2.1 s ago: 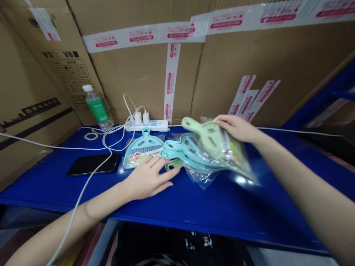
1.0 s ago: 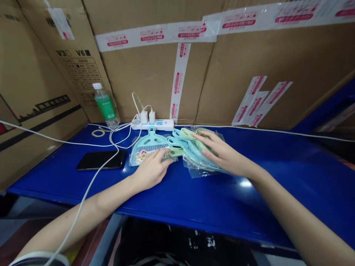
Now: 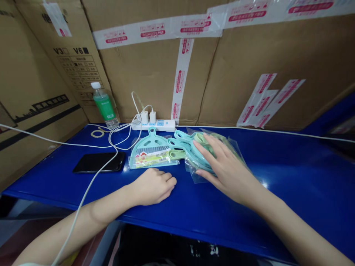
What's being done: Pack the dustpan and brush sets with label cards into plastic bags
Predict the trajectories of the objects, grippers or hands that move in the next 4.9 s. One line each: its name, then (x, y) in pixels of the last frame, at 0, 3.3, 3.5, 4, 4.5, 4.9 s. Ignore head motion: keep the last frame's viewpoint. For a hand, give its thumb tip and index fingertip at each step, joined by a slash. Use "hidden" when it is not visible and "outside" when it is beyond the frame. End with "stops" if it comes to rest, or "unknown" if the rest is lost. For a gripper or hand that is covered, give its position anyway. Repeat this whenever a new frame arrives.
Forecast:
left hand: (172, 186)/(166, 189) (92, 157)/(85, 156) (83, 158)/(84, 156) (82, 173)/(96, 162) (88, 178)/(92, 174) (93, 176)/(93, 157)
right hand: (195, 170)/(190, 141) (173, 200)/(161, 188) stops

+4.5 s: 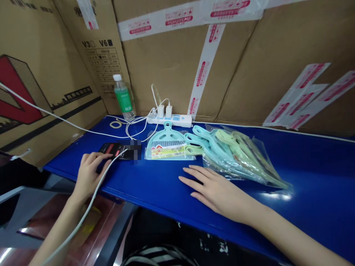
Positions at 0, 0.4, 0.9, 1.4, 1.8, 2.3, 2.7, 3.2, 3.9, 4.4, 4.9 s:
black smartphone: (120, 151) (119, 151) (123, 169) (124, 176) (125, 173) (125, 173) (125, 173) (125, 173) (127, 172) (129, 163) (128, 151)
left hand: (111, 162)/(114, 159) (115, 161)/(114, 144) (125, 186)/(110, 155) (119, 204)/(110, 162) (105, 171)/(97, 169) (119, 164)/(117, 170) (115, 160)/(127, 162) (110, 163)/(121, 162) (118, 175)/(122, 154) (123, 176)/(128, 149) (118, 160)/(135, 140)
right hand: (190, 191)/(179, 179) (190, 191)/(178, 180) (187, 189)/(175, 177) (185, 189)/(169, 172) (187, 189)/(172, 177) (188, 189)/(172, 175) (187, 190)/(172, 175) (188, 189)/(173, 177) (189, 189)/(175, 177) (191, 189)/(178, 178) (191, 189)/(178, 179)

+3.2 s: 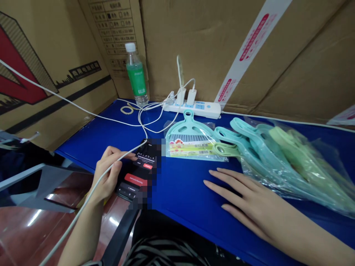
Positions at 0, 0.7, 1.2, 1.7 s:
black smartphone: (140, 171) (141, 171) (143, 157) (142, 142)
left hand: (122, 160)/(135, 157) (133, 177)/(135, 148) (137, 174)/(142, 141) (130, 153)/(150, 130)

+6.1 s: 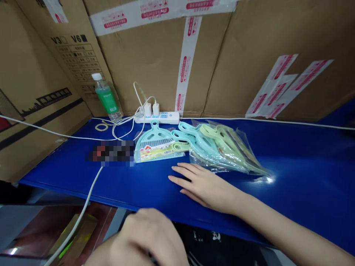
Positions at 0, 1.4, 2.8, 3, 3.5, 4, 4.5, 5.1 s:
light blue dustpan: (156, 143) (159, 141) (163, 144) (163, 144) (167, 144) (166, 152) (172, 154) (174, 164)
light blue hand brush: (156, 143) (160, 140) (162, 143) (163, 143) (166, 142) (165, 150) (169, 153) (172, 163)
clear plastic bag: (158, 148) (164, 144) (165, 151) (165, 151) (167, 158) (170, 165) (175, 160) (180, 170)
yellow-green label card: (158, 152) (166, 148) (169, 152) (169, 152) (172, 153) (171, 159) (189, 158) (198, 130)
bagged green dustpan and brush set: (227, 146) (255, 135) (255, 132) stops
stack of bagged dustpan sets: (204, 146) (225, 129) (229, 129) stops
left hand: (179, 242)/(195, 242) (161, 151)/(160, 143) (159, 161)/(157, 159) (161, 159)/(157, 162) (165, 154)/(163, 159) (154, 142)/(161, 138) (149, 142)/(163, 137) (149, 154)/(162, 154)
right hand: (180, 187)/(169, 179) (213, 134)/(206, 123) (182, 167)/(183, 167) (183, 164)/(183, 166) (183, 157)/(178, 154) (184, 159)/(178, 153) (185, 159)/(185, 146) (203, 133)/(192, 117)

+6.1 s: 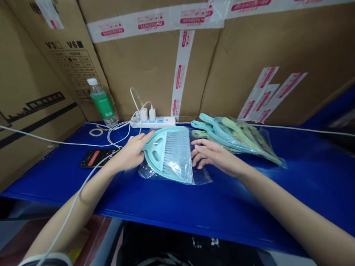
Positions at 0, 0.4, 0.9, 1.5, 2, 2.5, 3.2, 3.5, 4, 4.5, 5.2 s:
light blue dustpan: (169, 154) (184, 147) (196, 138) (182, 152) (186, 154) (188, 165) (188, 174) (195, 177) (196, 162) (188, 132) (196, 128)
light blue hand brush: (168, 153) (183, 144) (188, 136) (177, 153) (184, 150) (188, 162) (190, 173) (199, 176) (211, 165) (234, 161) (249, 159)
clear plastic bag: (174, 160) (183, 154) (153, 129) (113, 133) (116, 138) stops
bagged green dustpan and brush set: (248, 137) (248, 137) (248, 137) (248, 137) (248, 137) (248, 137) (260, 140) (269, 140) (274, 140) stops
stack of bagged dustpan sets: (225, 137) (225, 137) (225, 137) (225, 137) (225, 137) (225, 137) (224, 127) (229, 127) (242, 136) stops
left hand: (144, 149)/(157, 132) (156, 157)/(172, 147) (145, 143)/(152, 144) (107, 143)/(113, 145) (166, 171)/(168, 151) (164, 168)/(176, 165) (162, 169)/(164, 157) (169, 170)/(172, 164) (172, 165)/(176, 158) (167, 132)/(169, 125) (182, 123)/(182, 117)
right hand: (192, 146)/(190, 146) (195, 148)/(193, 142) (206, 141)/(200, 134) (195, 151)/(190, 144) (195, 153)/(188, 145) (209, 143)/(200, 137) (217, 138)/(206, 135) (216, 138)/(207, 133) (182, 183)/(194, 183) (203, 162)/(210, 170) (205, 168)/(210, 168)

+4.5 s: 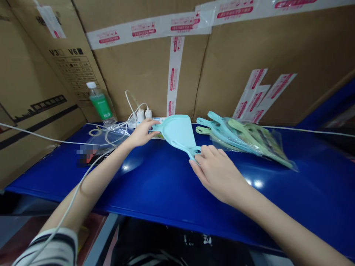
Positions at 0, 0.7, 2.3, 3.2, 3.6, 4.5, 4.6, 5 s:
light blue dustpan: (179, 132) (188, 128) (185, 129) stops
light blue hand brush: (195, 154) (219, 155) (206, 157) stops
bagged green dustpan and brush set: (257, 140) (257, 140) (246, 124) (162, 187) (161, 189) (163, 192) stops
left hand: (159, 132)/(161, 125) (175, 124)/(175, 117) (157, 163)/(165, 163) (150, 148)/(154, 152) (157, 157)/(159, 161) (159, 165)/(162, 163) (160, 166)/(160, 164) (158, 155)/(157, 160)
right hand: (188, 159)/(196, 168) (192, 166)/(198, 167) (241, 124)/(241, 129) (163, 205)/(170, 212) (162, 211)/(170, 214) (178, 162)/(176, 169) (178, 162)/(176, 170) (172, 163)/(170, 169)

